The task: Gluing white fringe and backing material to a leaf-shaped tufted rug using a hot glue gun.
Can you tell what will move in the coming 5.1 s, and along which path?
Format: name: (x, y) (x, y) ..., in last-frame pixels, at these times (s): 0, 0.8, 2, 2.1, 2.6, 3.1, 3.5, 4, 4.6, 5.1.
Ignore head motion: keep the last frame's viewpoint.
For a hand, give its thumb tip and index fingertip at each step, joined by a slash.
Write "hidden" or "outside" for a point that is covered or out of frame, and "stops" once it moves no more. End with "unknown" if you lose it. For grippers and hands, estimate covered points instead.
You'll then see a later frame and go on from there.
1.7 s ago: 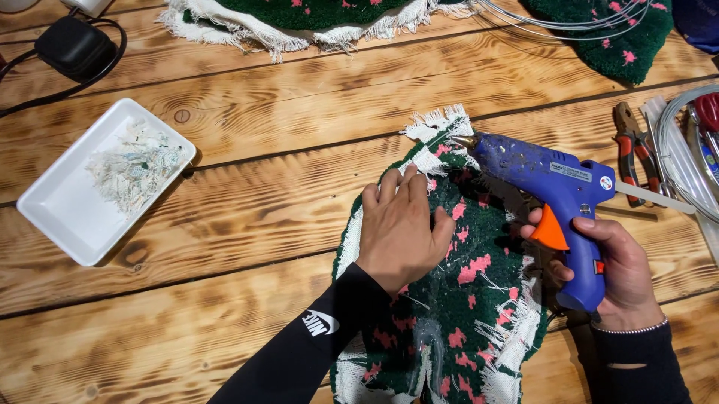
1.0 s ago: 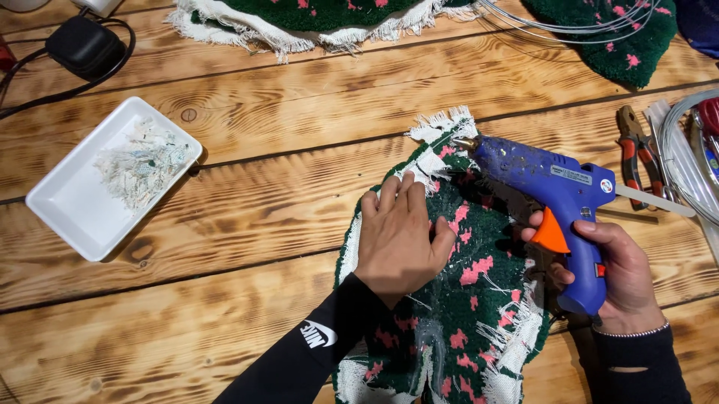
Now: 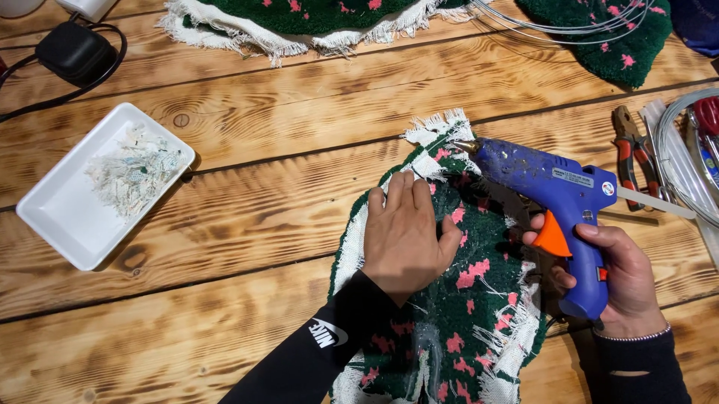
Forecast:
left hand: (450, 222)/(417, 185) (421, 221)/(407, 195) (431, 211)/(410, 173) (433, 210)/(410, 170) (431, 215)/(406, 174) (427, 213)/(398, 172) (427, 215)/(395, 176) (424, 212)/(393, 175) (404, 144)/(394, 142) (424, 152)/(410, 135)
right hand: (586, 225)/(539, 217) (590, 225)/(542, 213) (595, 229)/(546, 216) (594, 228)/(548, 213) (598, 227)/(554, 212) (599, 227)/(557, 209) (597, 226)/(553, 207) (595, 223)/(552, 207) (596, 219)/(551, 209) (582, 210)/(540, 201)

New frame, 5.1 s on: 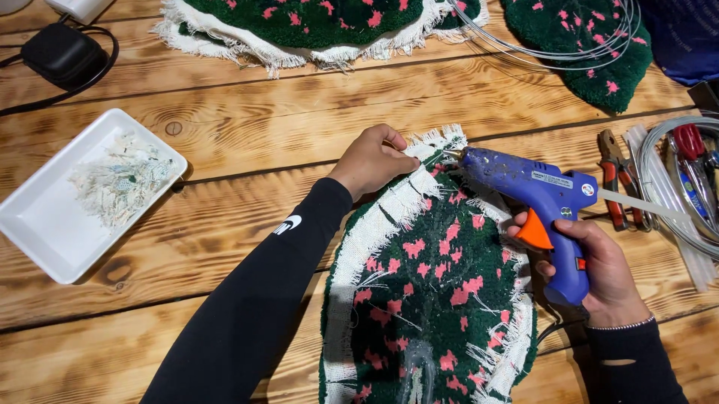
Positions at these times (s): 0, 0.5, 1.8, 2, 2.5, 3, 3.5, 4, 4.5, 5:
blue hot glue gun: (544, 196) (542, 196) (512, 196) (513, 195) (512, 192) (512, 191) (514, 191) (512, 196) (514, 193) (509, 196)
left hand: (417, 165)/(404, 150) (408, 171)/(400, 154) (374, 158)/(370, 169) (370, 150)/(368, 170) (374, 156)/(369, 162) (387, 163)/(386, 166) stops
right hand: (561, 221)/(523, 214) (554, 221)/(519, 210) (523, 220)/(500, 213) (524, 221)/(503, 207) (520, 218)/(504, 203) (516, 219)/(508, 202) (520, 221)/(515, 203) (517, 224)/(514, 212) stops

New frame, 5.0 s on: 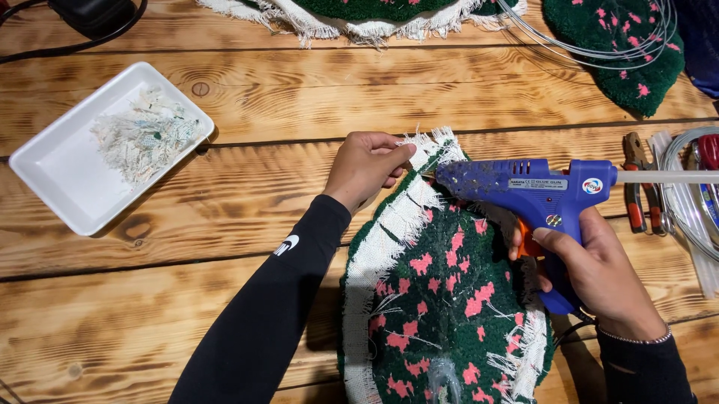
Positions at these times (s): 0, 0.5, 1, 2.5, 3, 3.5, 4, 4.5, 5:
blue hot glue gun: (538, 201) (539, 196) (546, 195) (563, 211) (567, 207) (568, 210) (570, 214) stops
left hand: (414, 148)/(410, 155) (413, 149)/(410, 156) (414, 149)/(411, 156) (419, 154)/(412, 166) (445, 189)/(445, 180) (460, 202)/(444, 203) (484, 222)/(447, 191) (486, 227)/(445, 194) (486, 230)/(445, 200)
right hand: (541, 232)/(538, 216) (544, 228)/(539, 207) (546, 224)/(541, 205) (580, 243)/(541, 230) (592, 238)/(551, 229) (592, 239)/(550, 229) (593, 242)/(553, 232) stops

